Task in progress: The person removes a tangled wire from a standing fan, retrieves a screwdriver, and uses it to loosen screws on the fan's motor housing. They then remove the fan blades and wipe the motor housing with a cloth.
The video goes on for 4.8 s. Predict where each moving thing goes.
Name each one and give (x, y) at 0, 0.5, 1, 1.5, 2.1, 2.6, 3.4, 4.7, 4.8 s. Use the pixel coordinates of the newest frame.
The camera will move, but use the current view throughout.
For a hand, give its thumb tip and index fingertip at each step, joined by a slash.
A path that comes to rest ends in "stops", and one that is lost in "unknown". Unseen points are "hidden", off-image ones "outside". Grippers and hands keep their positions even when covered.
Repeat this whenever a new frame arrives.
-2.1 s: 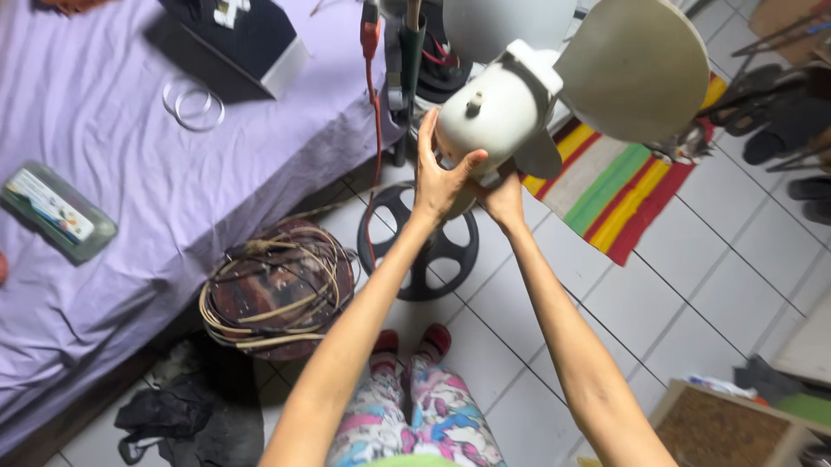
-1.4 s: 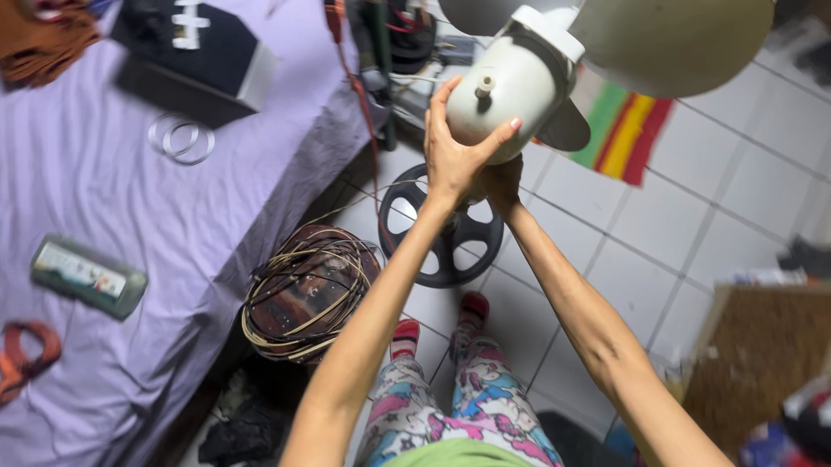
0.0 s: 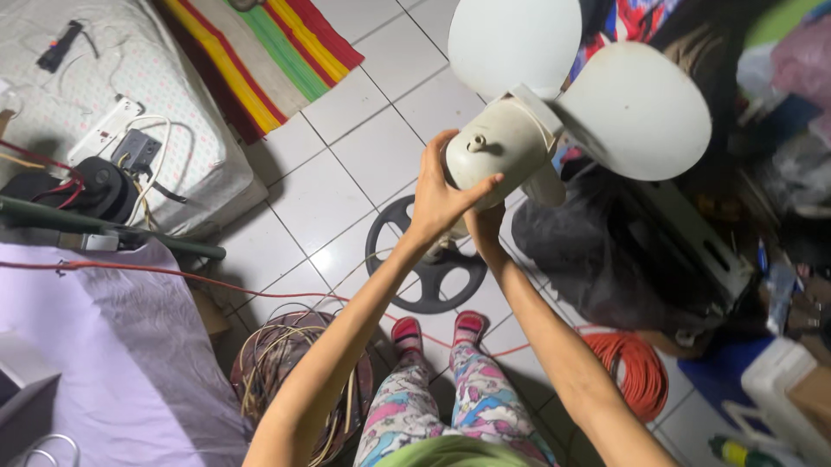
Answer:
white standing fan: (499, 153) (506, 148) (503, 151) (504, 155) (495, 157) (500, 160) (499, 164) (492, 172) (492, 172)
left hand: (498, 181)/(452, 133) (503, 178)/(460, 126) (509, 179)/(459, 132) (507, 185)/(457, 135) (503, 184)/(452, 134) (510, 205)/(460, 131) (494, 208)/(460, 157) (488, 277)/(493, 253) (509, 305)/(516, 284)
right hand: (457, 180)/(481, 162) (468, 202)/(477, 181) (513, 206)/(523, 188) (525, 207)/(530, 177) (535, 146)/(533, 132) (479, 154)/(484, 135) (528, 153)/(509, 140) (561, 225)/(542, 214) (586, 276)/(563, 260)

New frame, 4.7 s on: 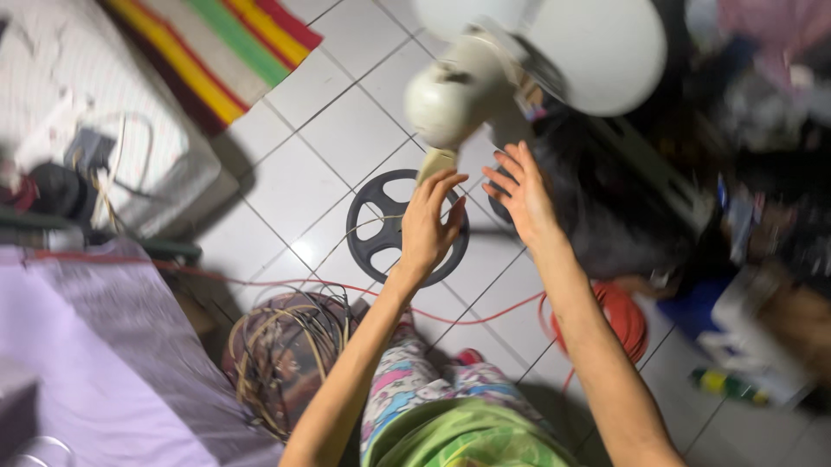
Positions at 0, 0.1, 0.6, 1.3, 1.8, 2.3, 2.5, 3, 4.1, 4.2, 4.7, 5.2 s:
left hand: (461, 204)/(463, 177) (485, 230)/(489, 207) (640, 422)/(646, 406) outside outside outside outside outside outside outside outside outside
right hand: (525, 148)/(508, 147) (555, 195)/(532, 189) (657, 451)/(647, 440) outside outside outside outside outside outside outside outside outside

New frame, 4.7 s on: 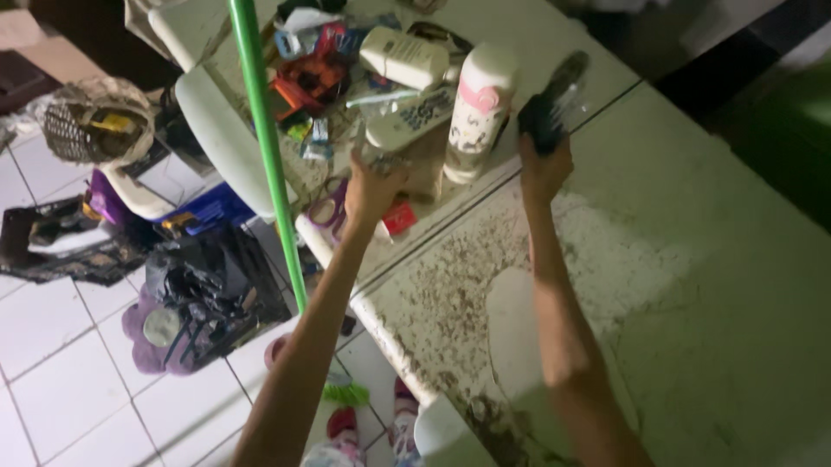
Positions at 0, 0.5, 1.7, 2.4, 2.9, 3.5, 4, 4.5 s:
black holder with screwdriver bits: (543, 123) (494, 211) outside outside outside outside outside outside
translucent plastic Total case cover: (413, 179) (399, 180) outside outside outside outside outside outside
green and grey screwdriver handle: (566, 78) (532, 171) outside outside outside outside outside outside
left hand: (408, 168)/(350, 143) (380, 164)/(384, 170) outside outside outside outside outside outside
right hand: (524, 126)/(548, 114) (479, 226)/(499, 213) outside outside outside outside outside outside

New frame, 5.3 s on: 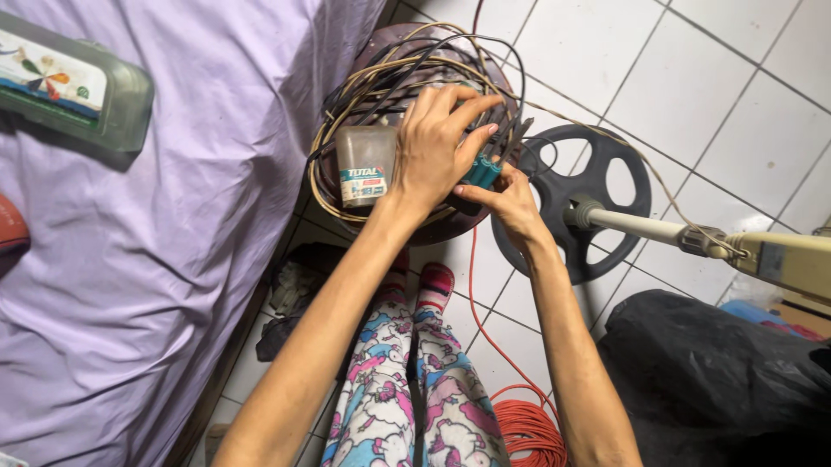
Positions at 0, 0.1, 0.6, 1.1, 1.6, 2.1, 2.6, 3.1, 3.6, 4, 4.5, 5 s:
black holder with screwdriver bits: (480, 173) (485, 172) (501, 164) (503, 165) (495, 147) (501, 141) (464, 144) (447, 119) (434, 144) stops
green and grey screwdriver handle: (462, 104) (471, 99) hidden hidden hidden (492, 87) (467, 44) (392, 31) (439, 67) (475, 54) (697, 120) (807, 116)
screwdriver bit with teal collar: hidden hidden hidden hidden (493, 110) (409, 116) hidden hidden hidden hidden (457, 40) (531, 32)
left hand: (492, 130)/(494, 101) (502, 130)/(506, 98) (527, 135)/(520, 110) (532, 137)/(521, 116) (516, 108)/(503, 107) outside/(434, 29) (486, 77)/(464, 40) (401, 5)/(402, 41) (443, 34)/(432, 84) (499, 32)/(499, 63) outside outside
right hand: (459, 192)/(465, 172) (463, 191)/(469, 169) (470, 179)/(478, 161) (474, 174)/(498, 144) (473, 161)/(495, 132) (483, 152)/(498, 134) (457, 157)/(471, 135) (433, 124)/(463, 100) (425, 166)/(467, 97) (479, 113)/(483, 57) (598, 141)/(694, 89) (662, 111)/(808, 58)

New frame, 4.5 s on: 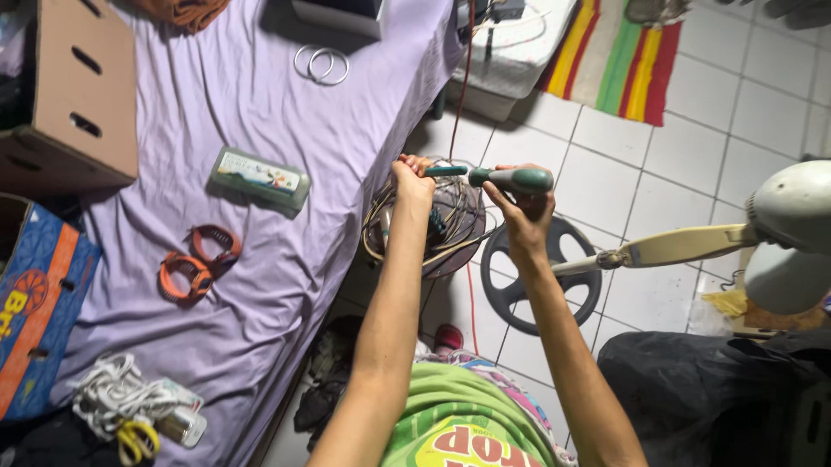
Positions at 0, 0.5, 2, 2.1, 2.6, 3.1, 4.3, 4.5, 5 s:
white standing fan: (786, 214) (786, 214) (786, 214) (786, 214) (829, 237) (822, 235) (820, 229) (824, 229) (817, 232)
green and grey screwdriver handle: (514, 179) (537, 173) (703, 221) (697, 211) (671, 182) (672, 184) (658, 184) (659, 186) (657, 180)
screwdriver bit with teal collar: (439, 170) (466, 162) (782, 197) (785, 195) (726, 206) (735, 204) (735, 205) (738, 205) (726, 204)
left hand: (403, 146)/(402, 149) (444, 137)/(440, 136) (749, 215)/(729, 233) (735, 208)/(724, 220) (675, 202)/(694, 186) (685, 207)/(700, 188) (714, 198)/(690, 205) (716, 193)/(692, 213) (678, 206)/(674, 185)
right hand: (488, 189)/(511, 171) (502, 177)/(529, 159) (725, 230)/(722, 225) (731, 227)/(727, 230) (830, 216)/outside (821, 209)/outside (819, 193)/outside (820, 193)/outside (807, 198)/outside

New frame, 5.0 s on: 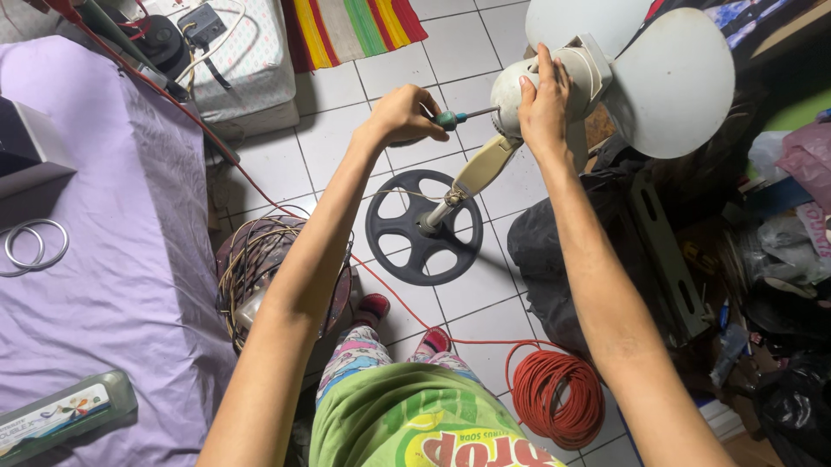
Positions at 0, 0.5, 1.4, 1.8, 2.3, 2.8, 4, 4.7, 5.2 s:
green and grey screwdriver handle: (418, 126) (410, 123) (411, 126) (412, 111) (412, 118) (414, 104) (419, 104) (401, 102) (421, 94)
screwdriver bit with teal collar: (476, 113) (471, 110) (470, 110) (470, 106) (469, 107) (467, 103) (469, 97) stops
left hand: (446, 138)/(434, 119) (449, 104)/(440, 127) (448, 110)/(440, 131) (444, 122)/(425, 116) (450, 134)/(430, 115) (452, 121)/(431, 112) (488, 76)/(439, 108) (437, 107)/(440, 85) (447, 110)/(440, 92)
right hand: (521, 73)/(541, 35) (516, 72)/(535, 35) (512, 70)/(534, 33) (515, 69)/(536, 33) (514, 67)/(534, 31) (511, 68)/(532, 34) (504, 82)/(525, 35) (470, 104)/(481, 99) (477, 96)/(485, 95)

